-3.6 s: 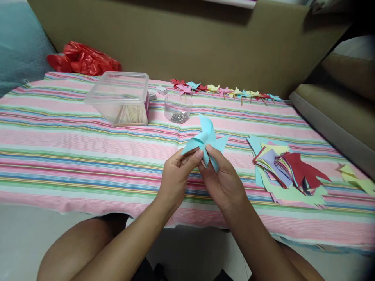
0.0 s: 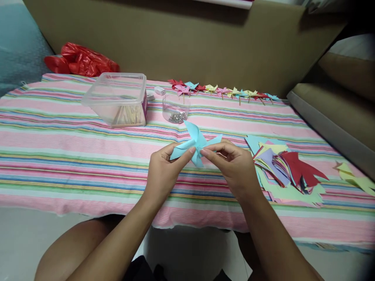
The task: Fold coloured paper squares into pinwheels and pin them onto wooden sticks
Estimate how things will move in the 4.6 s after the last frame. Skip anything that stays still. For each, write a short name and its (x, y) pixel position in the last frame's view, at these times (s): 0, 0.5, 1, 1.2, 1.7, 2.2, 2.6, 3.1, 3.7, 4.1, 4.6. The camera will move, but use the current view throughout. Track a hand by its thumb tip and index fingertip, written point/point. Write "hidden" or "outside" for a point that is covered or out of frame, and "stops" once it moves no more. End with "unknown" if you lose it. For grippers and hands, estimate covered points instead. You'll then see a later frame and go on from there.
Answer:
light blue paper pinwheel: (197, 145) (197, 146) (195, 145) (193, 144) (200, 146) (199, 149) (196, 149) (167, 150) (143, 154) (153, 155) (89, 122)
left hand: (197, 148)/(194, 156) (197, 151)/(196, 155) (196, 148)/(193, 155) (194, 147)/(192, 154) (199, 152)/(199, 150) (198, 152)/(198, 153) (195, 153)/(192, 163) (165, 147)/(166, 163) (133, 144)/(148, 166) (135, 147)/(160, 171) (85, 120)/(100, 128)
right hand: (203, 150)/(204, 152) (200, 151)/(202, 152) (198, 149)/(218, 133) (197, 148)/(199, 140) (199, 149)/(198, 149) (199, 153)/(196, 150) (198, 153)/(196, 151) (206, 144)/(201, 146) (166, 110)/(168, 109) (165, 114)/(167, 113) (206, 142)/(204, 137)

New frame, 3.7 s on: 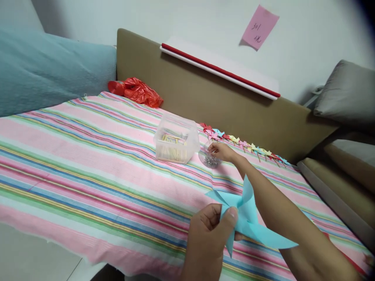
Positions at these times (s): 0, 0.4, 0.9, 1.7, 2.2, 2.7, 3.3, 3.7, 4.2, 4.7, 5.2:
light blue paper pinwheel: (241, 217) (252, 222) (203, 175) (250, 193) (255, 206) (273, 220) (278, 224) (277, 224) (280, 225) (282, 228) (284, 231)
left hand: (241, 207)/(238, 228) (246, 213)/(245, 235) (208, 175)/(204, 179) (262, 197)/(244, 193) (259, 210)/(249, 215) (278, 227)/(265, 237) (285, 233)/(271, 242) (282, 234)/(270, 243) (282, 236)/(272, 243) (281, 237)/(275, 237) (279, 238)/(276, 236)
right hand: (207, 151)/(207, 150) (203, 153)/(203, 152) (254, 199)/(250, 193) (260, 230)/(255, 212) (289, 235)/(280, 230) (287, 238)/(285, 240) (286, 238)/(281, 237) (284, 238)/(277, 237) (289, 238)/(291, 237) (291, 237)/(283, 220) (292, 239)/(284, 228)

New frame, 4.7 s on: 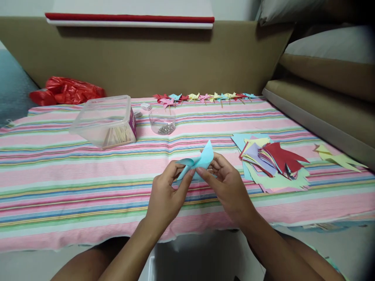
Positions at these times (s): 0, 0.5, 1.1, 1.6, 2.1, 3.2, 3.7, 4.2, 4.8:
light blue paper pinwheel: (195, 163) (196, 165) (196, 167) (198, 171) (195, 181) (202, 113) (208, 107) (213, 102) (212, 103)
left hand: (193, 172)/(191, 173) (192, 173)/(191, 172) (191, 174)/(189, 175) (187, 176)/(192, 173) (184, 180)/(195, 175) (97, 137)/(90, 131) unknown
right hand: (198, 167)/(200, 156) (197, 169)/(196, 162) (198, 169)/(195, 164) (199, 171)/(198, 170) (204, 175)/(198, 175) (197, 112)/(199, 114) unknown

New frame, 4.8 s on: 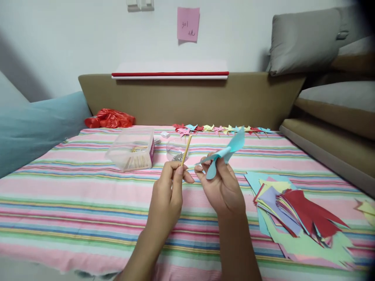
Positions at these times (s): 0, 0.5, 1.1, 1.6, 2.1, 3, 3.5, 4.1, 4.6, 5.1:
light blue paper pinwheel: (224, 154) (223, 172) (226, 190) (227, 186) (229, 189) (154, 143) (204, 125) (190, 133) (194, 134) (191, 132)
small metal pin: hidden hidden hidden hidden hidden (154, 142) (204, 125) hidden hidden hidden
wooden stick: (186, 152) (202, 166) (212, 178) (211, 178) (214, 182) (164, 168) (207, 143) (195, 141) (198, 141) (195, 140)
left hand: (183, 169)/(188, 174) (190, 179)/(198, 191) (189, 191)/(196, 192) (189, 193)/(198, 193) (185, 195)/(196, 196) (166, 160)/(170, 163) (191, 172)/(194, 173) (208, 205)/(212, 204) (208, 209)/(210, 206) (212, 212)/(213, 207)
right hand: (219, 154)/(216, 155) (215, 169)/(211, 157) (225, 178)/(220, 183) (224, 175)/(217, 180) (220, 179)/(219, 173) (171, 175)/(170, 191) (206, 145)/(204, 157) (193, 147)/(196, 146) stops

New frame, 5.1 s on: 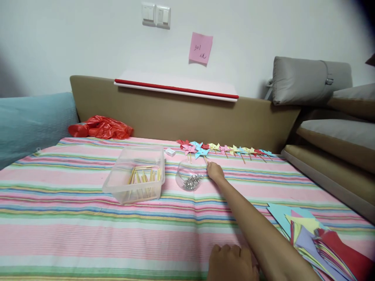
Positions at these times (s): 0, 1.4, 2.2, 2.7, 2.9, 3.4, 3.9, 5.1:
red paper square: (347, 254) (347, 254) (347, 254) (347, 254) (340, 248) (325, 236) (324, 231) outside
left hand: (253, 270)/(247, 258) (240, 264)/(246, 260) (248, 268)/(245, 262) (256, 279)/(246, 261) (257, 271)/(252, 266) (255, 259)/(252, 262) (284, 270)/(282, 264) outside

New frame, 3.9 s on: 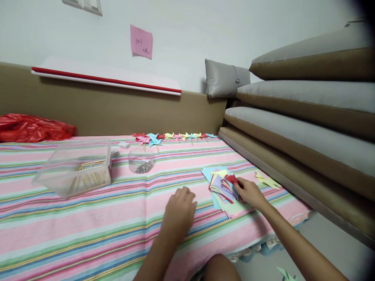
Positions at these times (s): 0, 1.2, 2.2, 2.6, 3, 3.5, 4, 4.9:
red paper square: (232, 180) (264, 154) (146, 172) (150, 168) (158, 167) (156, 171) (156, 172) (170, 171)
left hand: (193, 202)/(196, 201) (247, 192)/(242, 181) (148, 176)/(148, 171) (149, 173)/(149, 167) (162, 177)/(165, 173) (162, 177)/(165, 176) (161, 178)/(158, 171) (173, 181)/(169, 179)
right hand: (233, 182)/(232, 187) (267, 147)/(260, 149) (165, 184)/(168, 162) (159, 185)/(157, 185) (164, 178)/(165, 181) (162, 178)/(165, 181) (176, 170)/(181, 170) (174, 170)/(171, 170)

